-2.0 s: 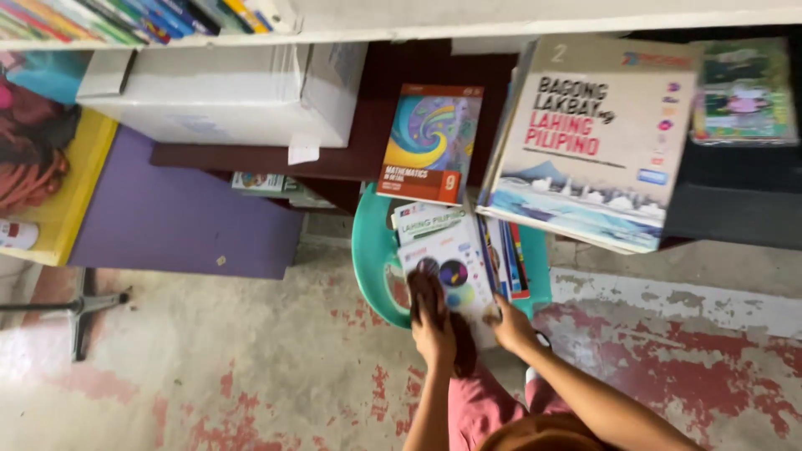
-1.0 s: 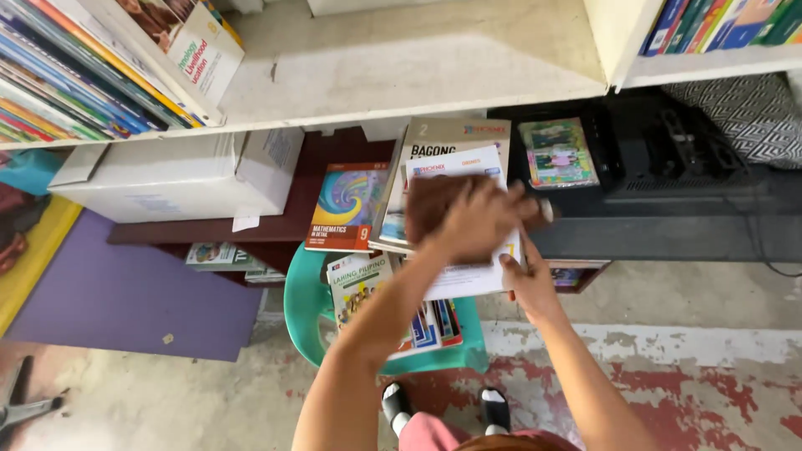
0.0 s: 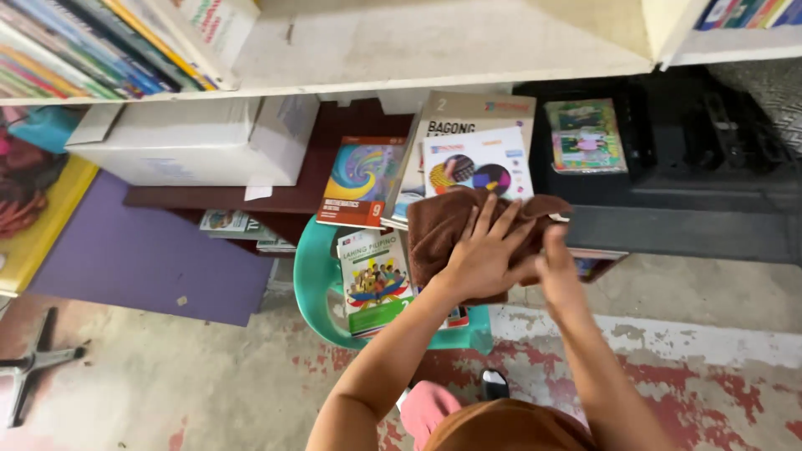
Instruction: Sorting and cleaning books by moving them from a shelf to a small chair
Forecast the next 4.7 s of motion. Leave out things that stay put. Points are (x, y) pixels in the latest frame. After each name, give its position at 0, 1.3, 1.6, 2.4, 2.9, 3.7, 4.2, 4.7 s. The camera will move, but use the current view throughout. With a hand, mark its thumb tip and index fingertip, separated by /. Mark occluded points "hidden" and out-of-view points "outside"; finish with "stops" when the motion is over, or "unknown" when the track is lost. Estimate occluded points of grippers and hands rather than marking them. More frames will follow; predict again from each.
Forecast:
brown cloth: (466, 238) (436, 150) (438, 242) (342, 198) (409, 191) (281, 254) (310, 252) (352, 346)
white Next Century Mathematics book: (476, 194) (474, 200) (480, 198) (480, 184) (476, 217) (316, 217) (356, 183) (356, 183)
left hand: (541, 271)/(532, 218) (481, 137)/(480, 126) (515, 286)/(492, 215) (384, 213)/(363, 205) (467, 160)/(454, 139) (289, 247)/(272, 235) (318, 249)/(305, 234) (358, 335)/(341, 325)
right hand: (560, 228)/(536, 228) (509, 233)/(528, 209) (516, 230)/(525, 211) (483, 230)/(521, 202) (481, 236)/(512, 210) (326, 250)/(344, 211) (390, 266)/(405, 247) (389, 321)/(406, 306)

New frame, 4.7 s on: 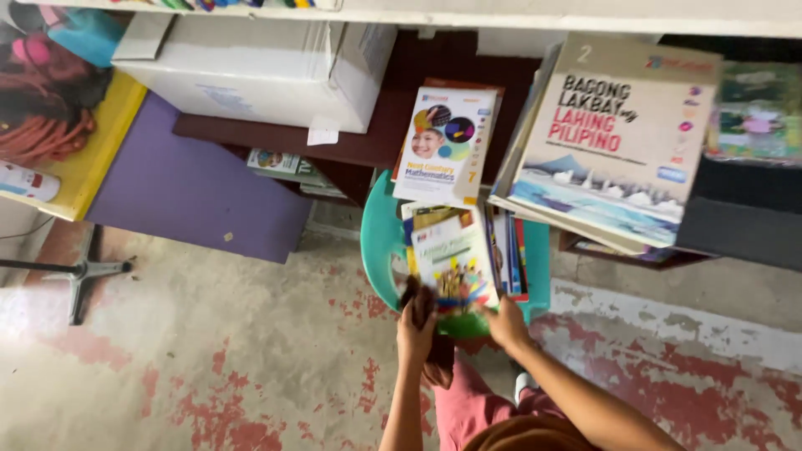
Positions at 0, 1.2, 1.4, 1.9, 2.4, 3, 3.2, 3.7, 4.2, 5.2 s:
brown cloth: (429, 326) (562, 176) (627, 232) (621, 264) (610, 329) (579, 126) (570, 202) (660, 272) (614, 212) (378, 221)
green and white Lahing Pilipino book: (454, 269) (695, 224) (649, 184) (684, 216) outside (672, 215) (671, 207) (776, 182) (645, 197) (418, 154)
left hand: (437, 316)/(414, 301) (623, 159)/(618, 130) (733, 242)/(738, 206) (697, 333)/(714, 239) (653, 323)/(586, 276) (685, 131)/(675, 114) (669, 244)/(674, 180) (692, 273)/(661, 221) (713, 227)/(714, 200) (388, 191)/(372, 180)
right hand: (476, 307)/(492, 290) (695, 260)/(720, 228) (683, 266)/(695, 244) (755, 248)/(717, 235) (669, 278)/(637, 259) (694, 250)/(691, 233) (698, 246)/(699, 228) (666, 245)/(607, 238) (656, 259)/(655, 242) (445, 208)/(463, 176)

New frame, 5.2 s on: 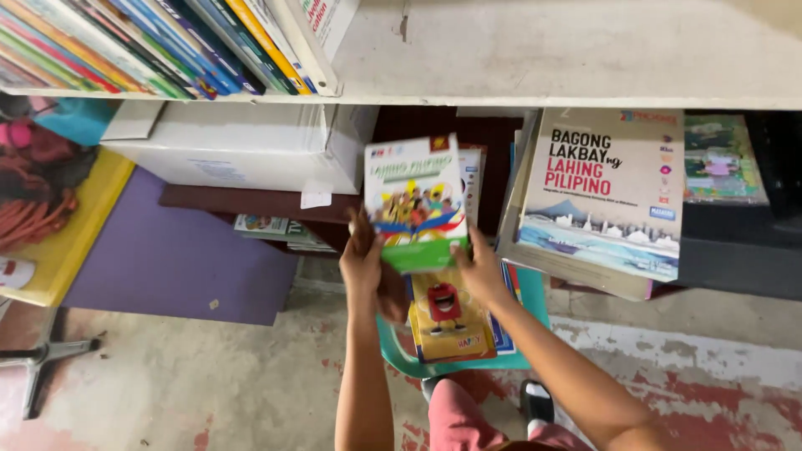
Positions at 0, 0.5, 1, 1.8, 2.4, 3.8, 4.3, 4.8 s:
brown cloth: (380, 269) (404, 318) (466, 346) (596, 337) (768, 402) (699, 284) (735, 352) (784, 368)
green and white Lahing Pilipino book: (416, 203) (441, 191) stops
yellow Happy Meal booklet: (447, 311) (447, 300) (484, 307) (721, 313) (793, 316) outside outside outside
left hand: (388, 240)/(371, 230) (411, 292)/(399, 279) (484, 348)/(468, 322) (590, 324)/(582, 254) (752, 377)/(778, 341) (520, 302)/(549, 292) (598, 367)/(590, 320) (696, 404)/(728, 402)
right hand: (449, 255)/(463, 222) (455, 315)/(486, 295) (500, 348)/(502, 328) (723, 358)/(744, 294) (714, 353)/(721, 289) outside outside outside

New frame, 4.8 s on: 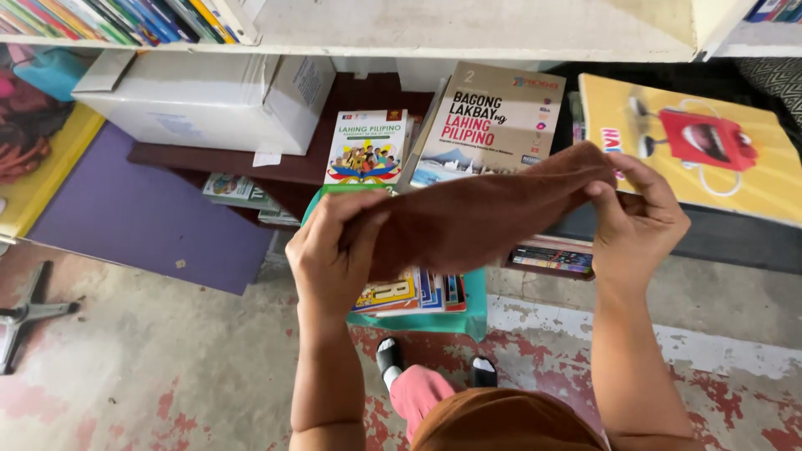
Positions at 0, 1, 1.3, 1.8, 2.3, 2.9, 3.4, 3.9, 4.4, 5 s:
brown cloth: (476, 219) (529, 239) (524, 305) (513, 300) (573, 112) (517, 218) (368, 292) (297, 232) (388, 268) (396, 269)
yellow Happy Meal booklet: (695, 148) (690, 143) (753, 91) (725, 86) (583, 212) (484, 167) (367, 203) (356, 145) (365, 126) (365, 126)
yellow How to Play Soccer book: (386, 291) (386, 291) (386, 291) (386, 291) (386, 291) (386, 291) (386, 291) (386, 291) (386, 291) (301, 166)
left hand: (381, 221)/(378, 205) (533, 219)/(541, 203) (544, 281)/(553, 263) (513, 260)/(529, 223) (517, 226)/(533, 226) (540, 232)/(557, 201) (352, 236)/(339, 215) (284, 208)/(267, 197) (411, 273)/(416, 253) (404, 277)/(407, 258)
right hand: (593, 182)/(619, 159) (613, 184)/(602, 147) (698, 181)/(661, 137) (614, 187)/(629, 173) (563, 263)/(602, 196) (501, 266)/(530, 207) (394, 245)/(416, 215) (379, 190)/(393, 170) (410, 295)/(432, 273) (420, 288)/(425, 266)

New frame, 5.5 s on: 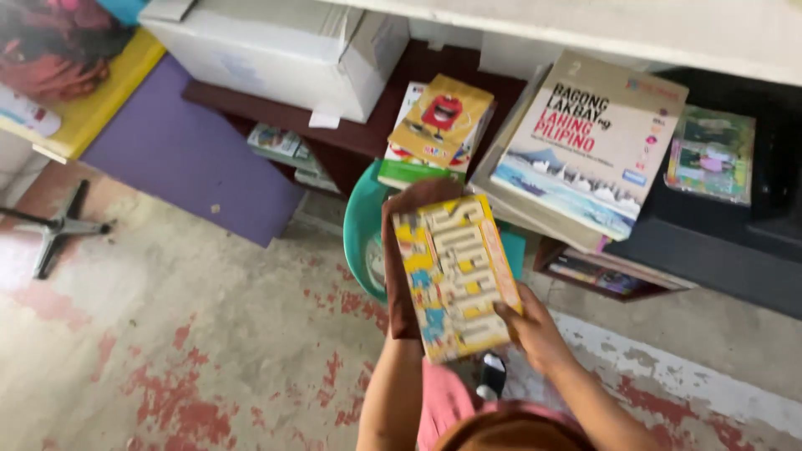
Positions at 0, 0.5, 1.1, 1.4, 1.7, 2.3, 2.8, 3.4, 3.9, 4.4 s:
brown cloth: (403, 244) (370, 324) (406, 215) (353, 176) (366, 187) (354, 197) (329, 260) (347, 270) (361, 277) (380, 194)
yellow How to Play Soccer book: (457, 276) (456, 212) (368, 173) (325, 203) (341, 172) (410, 99) (369, 107) stops
blue Hinirang 10 book: (413, 259) (413, 259) (413, 259) (413, 259) (413, 259) (413, 259) (423, 264) (428, 258) (431, 283) (436, 268)
left hand: (394, 246)/(401, 234) (347, 291)/(343, 274) (429, 213)/(439, 184) (385, 130)/(390, 111) (361, 163)/(364, 156) (357, 164)/(346, 145) (348, 230)/(346, 210) (363, 246)/(362, 226) (383, 254)/(382, 239) (415, 232)/(427, 204)
right hand: (496, 304)/(495, 281) (498, 248)/(500, 228) (445, 253)/(443, 235) (415, 262)/(428, 229) (424, 264)/(440, 241) (462, 170)/(476, 151) (432, 286)/(467, 274) (445, 291)/(468, 285) (440, 311)/(458, 299) (431, 335)/(452, 309)

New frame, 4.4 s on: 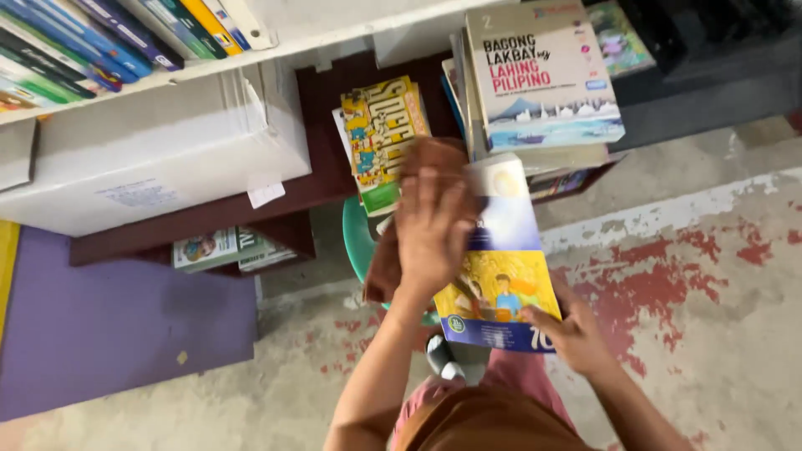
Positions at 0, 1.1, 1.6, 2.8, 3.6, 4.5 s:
brown cloth: (420, 219) (399, 106) outside (518, 218) (497, 266) (384, 230)
blue Hinirang 10 book: (495, 257) (543, 235) (502, 239) (644, 149) (541, 209) (372, 124)
left hand: (478, 234)/(475, 202) (421, 137)/(428, 83) (421, 203)/(441, 161) (556, 200)/(572, 135) (553, 274)/(566, 231) (366, 182)/(343, 179)
right hand: (530, 317)/(527, 284) (575, 307)/(578, 271) (561, 288)/(550, 257) (606, 261)/(622, 226) (600, 261)/(579, 219) (423, 172)/(434, 137)

